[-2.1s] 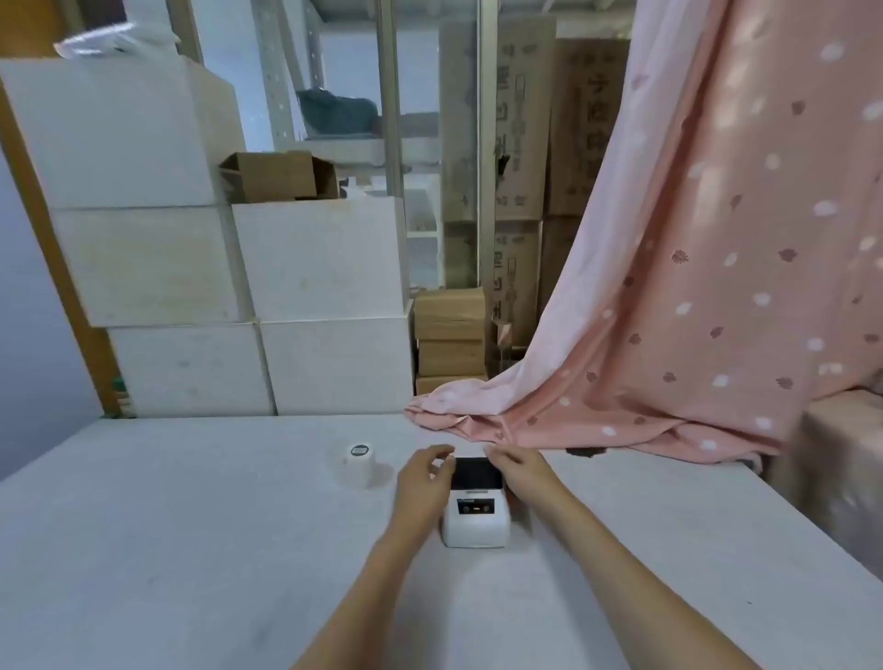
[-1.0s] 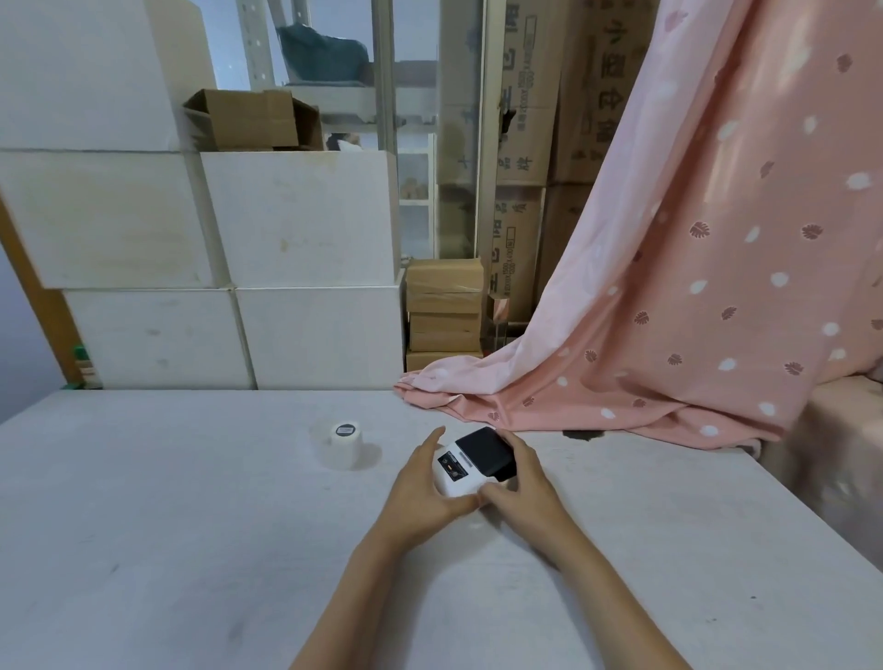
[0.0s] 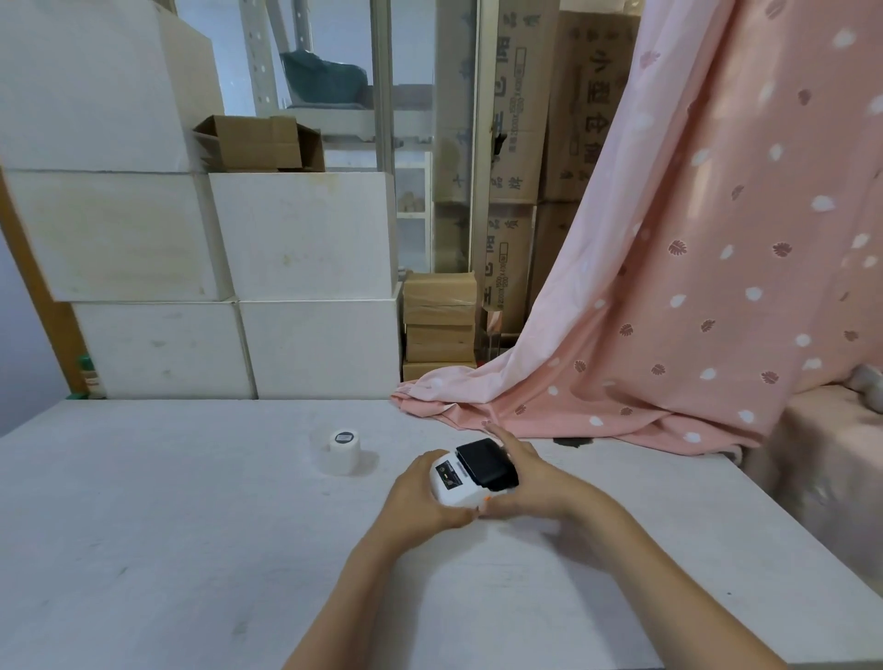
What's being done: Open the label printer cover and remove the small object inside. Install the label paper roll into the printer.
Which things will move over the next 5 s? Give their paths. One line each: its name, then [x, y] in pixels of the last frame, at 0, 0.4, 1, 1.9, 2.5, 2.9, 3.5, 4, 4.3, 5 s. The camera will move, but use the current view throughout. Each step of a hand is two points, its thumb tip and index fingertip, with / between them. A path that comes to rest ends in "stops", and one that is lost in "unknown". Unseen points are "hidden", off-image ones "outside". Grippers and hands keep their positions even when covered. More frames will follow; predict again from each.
white label printer with black cover: [472, 472] [475, 478] [470, 467] [492, 490] [488, 489] [486, 485] [484, 480] [486, 481] [475, 466] [478, 479]
small white cylinder: hidden hidden hidden hidden hidden [476, 452] [549, 474] [564, 473] [573, 472] [573, 472]
left hand: [476, 513]/[457, 462] [481, 520]/[467, 467] [487, 506]/[444, 448] [497, 530]/[479, 468] [498, 536]/[478, 471] [496, 537]/[470, 478] [495, 535]/[468, 479] [497, 533]/[477, 464] [497, 533]/[471, 465] [442, 505]/[405, 445]
right hand: [481, 513]/[484, 425] [498, 515]/[479, 448] [522, 475]/[523, 494] [489, 461]/[475, 470] [488, 463]/[483, 464] [476, 448]/[477, 450] [551, 477]/[554, 482] [524, 456]/[539, 451] [457, 503]/[503, 481] [512, 513]/[506, 473]

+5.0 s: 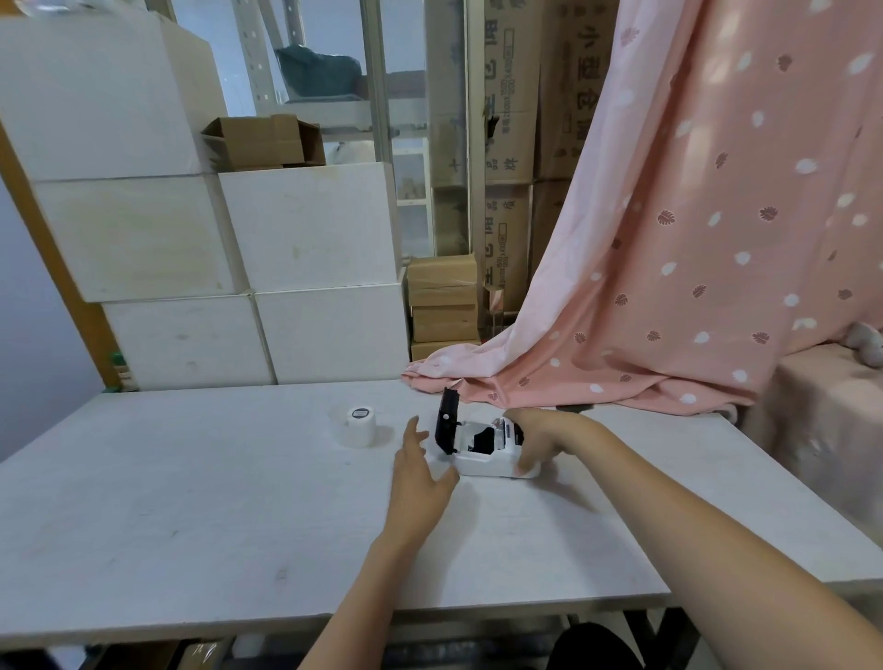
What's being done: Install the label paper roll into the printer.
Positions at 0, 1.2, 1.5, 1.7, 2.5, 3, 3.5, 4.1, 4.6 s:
white label paper roll: [360, 426] [366, 415] [369, 414] [370, 399] [446, 375] [463, 374] [484, 374] [497, 394] [486, 420]
left hand: [454, 467]/[417, 415] [380, 426]/[348, 402] [383, 422]/[357, 396] [385, 405]/[361, 375] [437, 374]/[445, 377] [462, 376]/[455, 366] [480, 381]/[481, 377] [495, 418]/[500, 415] [480, 464]/[471, 434]
right hand: [518, 471]/[512, 437] [420, 381]/[417, 375] [420, 367]/[411, 361] [404, 361]/[400, 356] [452, 368]/[440, 359] [478, 371]/[464, 372] [499, 380]/[489, 368] [506, 395]/[503, 380] [492, 417]/[489, 396]

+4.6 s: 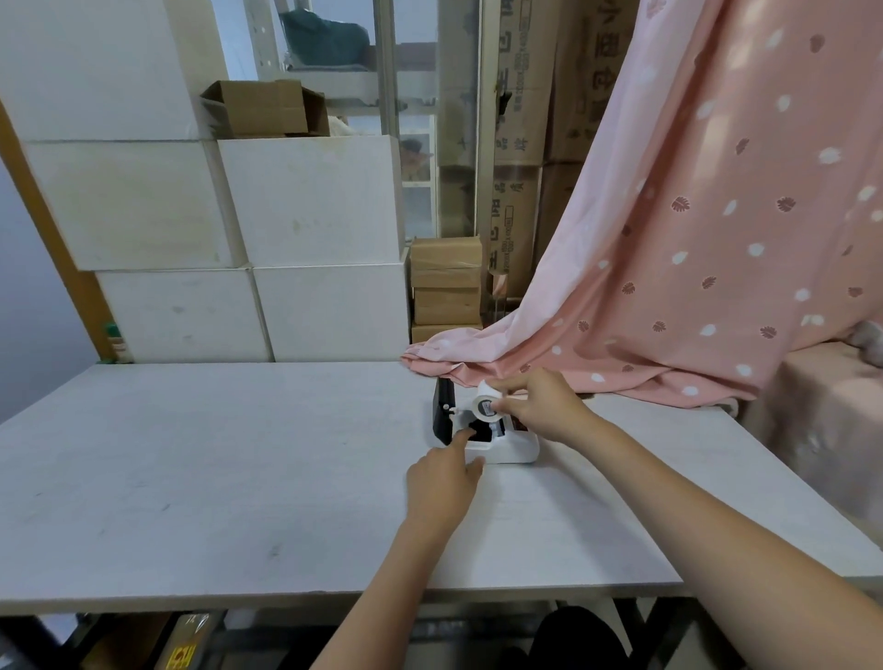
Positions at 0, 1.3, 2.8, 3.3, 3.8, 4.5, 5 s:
white label paper roll: [486, 405] [479, 425] [477, 421] [488, 421] stops
left hand: [478, 448]/[470, 418] [474, 449]/[463, 429] [475, 481]/[471, 429] [477, 483]/[469, 434] [472, 479]/[471, 431] [473, 453]/[477, 410] [471, 456]/[477, 412]
right hand: [492, 402]/[490, 381] [486, 428]/[473, 412] [486, 409]/[495, 407] [495, 411]/[506, 403] [525, 416]/[532, 413] [510, 412]/[539, 416] [526, 428]/[540, 428]

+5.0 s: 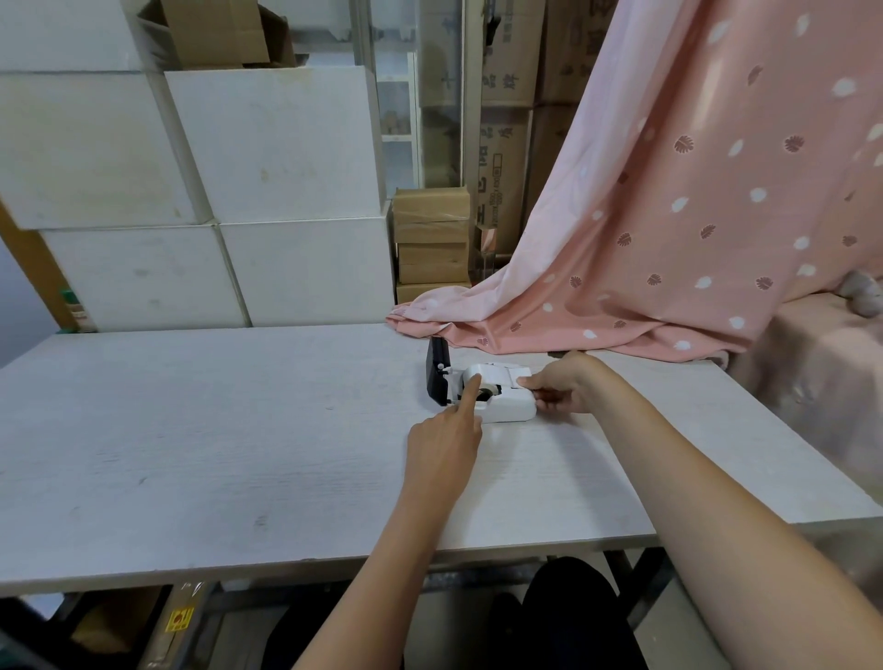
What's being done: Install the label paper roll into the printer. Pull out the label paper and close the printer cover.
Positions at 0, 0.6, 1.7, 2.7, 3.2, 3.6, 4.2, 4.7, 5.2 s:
left hand: [463, 417]/[468, 372] [442, 392]/[420, 380] [480, 428]/[483, 375] [469, 430]/[478, 381] [464, 430]/[478, 383] [466, 423]/[462, 381] [464, 400]/[472, 382] [458, 398]/[453, 377] [459, 397]/[449, 377]
right hand: [519, 388]/[533, 387] [543, 391]/[540, 386] [552, 391]/[542, 384] [553, 380]/[547, 378] [551, 367]/[548, 367] [540, 382]/[524, 372] [506, 393]/[504, 381] [494, 404]/[479, 369] [489, 402]/[489, 371]

